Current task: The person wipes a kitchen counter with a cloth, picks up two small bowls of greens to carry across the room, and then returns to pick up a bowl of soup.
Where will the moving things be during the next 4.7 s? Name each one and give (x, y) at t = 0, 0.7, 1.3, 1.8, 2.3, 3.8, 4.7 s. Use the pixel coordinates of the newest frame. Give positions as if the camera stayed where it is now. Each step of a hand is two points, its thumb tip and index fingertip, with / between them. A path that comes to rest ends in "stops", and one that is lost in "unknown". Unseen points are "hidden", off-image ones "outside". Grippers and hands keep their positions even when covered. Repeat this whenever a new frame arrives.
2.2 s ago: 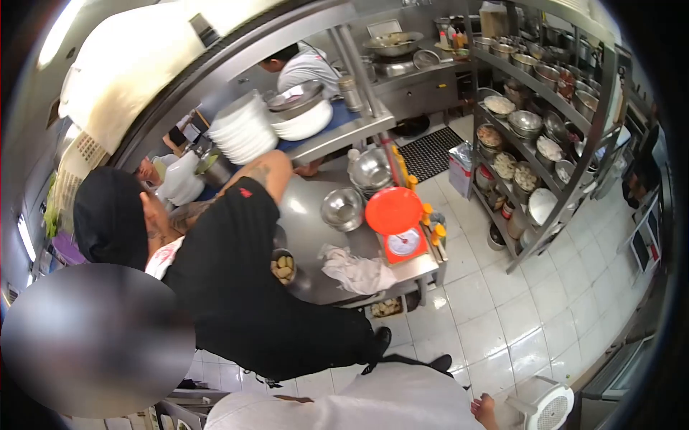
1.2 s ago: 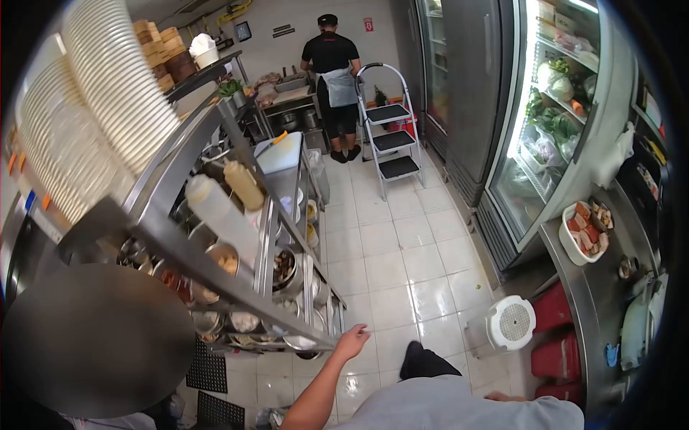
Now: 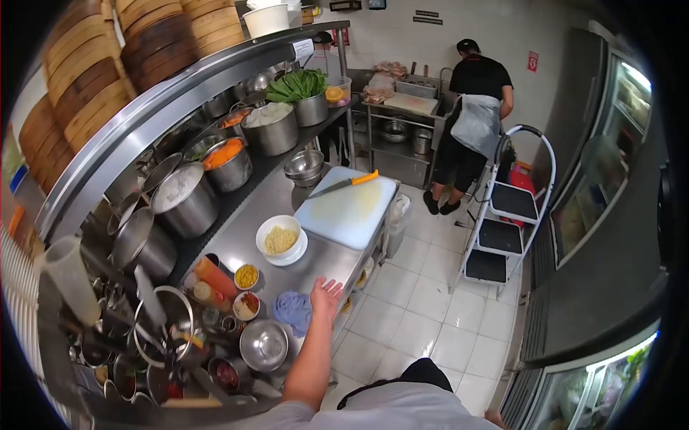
white paper napkin: hidden hidden hidden outside hidden (325, 66) (364, 203)
left hand: (319, 277)/(325, 278) (291, 249)/(290, 248) (271, 235)/(270, 235) (309, 276)/(300, 274) (355, 258)/(347, 263) (355, 218)/(339, 228) (364, 197)/(363, 198)
right hand: (475, 389)/(473, 389) (461, 196)/(460, 199) outside outside outside (346, 68)/(337, 62) (378, 203)/(369, 205)

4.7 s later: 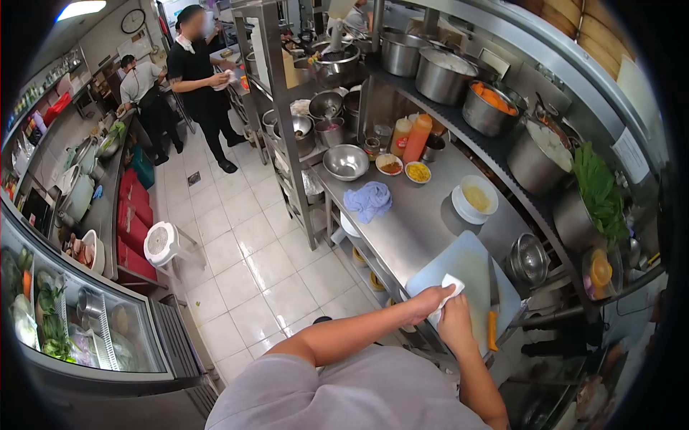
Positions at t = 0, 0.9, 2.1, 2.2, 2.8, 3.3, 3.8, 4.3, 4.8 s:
white paper napkin: (449, 289) (310, 247) hidden hidden hidden hidden (312, 268) hidden hidden
left hand: (454, 287)/(458, 295) (313, 237)/(320, 251) (249, 304)/(249, 309) (245, 307)/(244, 312) (248, 298)/(243, 305) (295, 273)/(289, 275) (316, 247)/(322, 260) (306, 273)/(310, 269) (231, 289)/(229, 290)
right hand: (442, 307)/(444, 295) (308, 263)/(308, 259) (343, 295)/(346, 291) (339, 295)/(340, 291) (373, 311)/(376, 311) (354, 297)/(348, 293) (328, 280)/(331, 273) (365, 296)/(368, 294) (378, 366)/(381, 369)

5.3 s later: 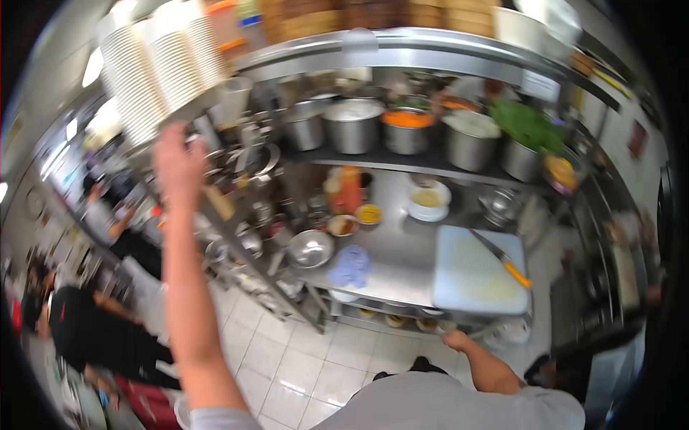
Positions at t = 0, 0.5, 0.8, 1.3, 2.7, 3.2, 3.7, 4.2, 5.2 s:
left hand: (199, 142)/(182, 129) (207, 107)/(183, 101) (202, 107)/(182, 100) (200, 108)/(181, 101) (200, 111)/(181, 101) (201, 112)/(181, 101) (200, 112)/(180, 101) (201, 112)/(181, 101) (204, 112)/(182, 106)
right hand: (441, 340)/(448, 346) (465, 396)/(470, 399) (463, 382)/(467, 384) (463, 374)/(465, 376) (466, 374)/(468, 377) (467, 372)/(467, 376) (466, 371)/(468, 375) (468, 373)/(469, 376) (464, 371)/(462, 370)

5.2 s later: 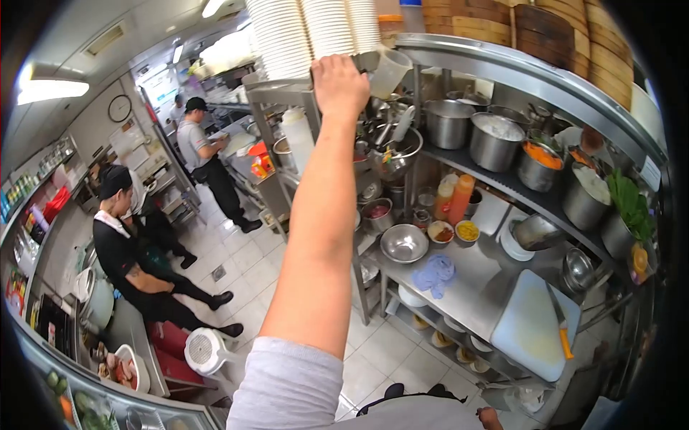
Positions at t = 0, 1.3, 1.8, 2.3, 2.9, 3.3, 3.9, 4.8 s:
left hand: (364, 73)/(340, 58) (488, 271)/(485, 265) (504, 248)/(502, 250) (506, 243)/(504, 245) (504, 249)/(501, 249) (503, 248)/(502, 246) (497, 250)/(499, 245) (493, 255)/(491, 246)
right hand: (477, 415)/(476, 414) outside outside outside outside outside (449, 429)/outside outside

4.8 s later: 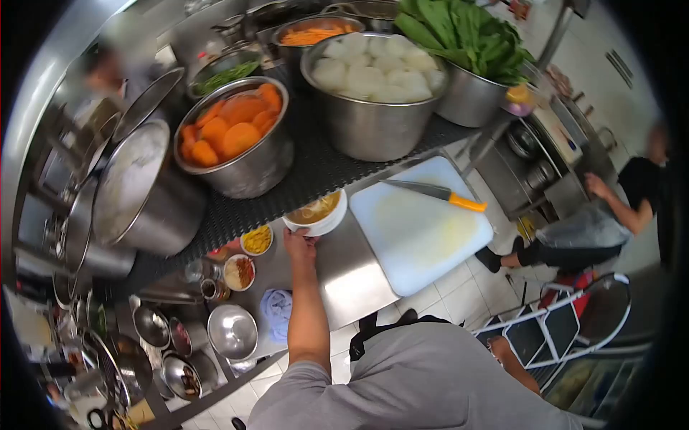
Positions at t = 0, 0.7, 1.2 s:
white noodle soup bowl on saucer: (315, 211) (325, 345) (317, 429)
blue cloth: (277, 314) (279, 305) (281, 299)
left hand: (306, 228)/(293, 218) (316, 367)/(299, 359) outside
right hand: (487, 341)/(486, 344) (513, 205)/(517, 196) (294, 348)/(278, 328)

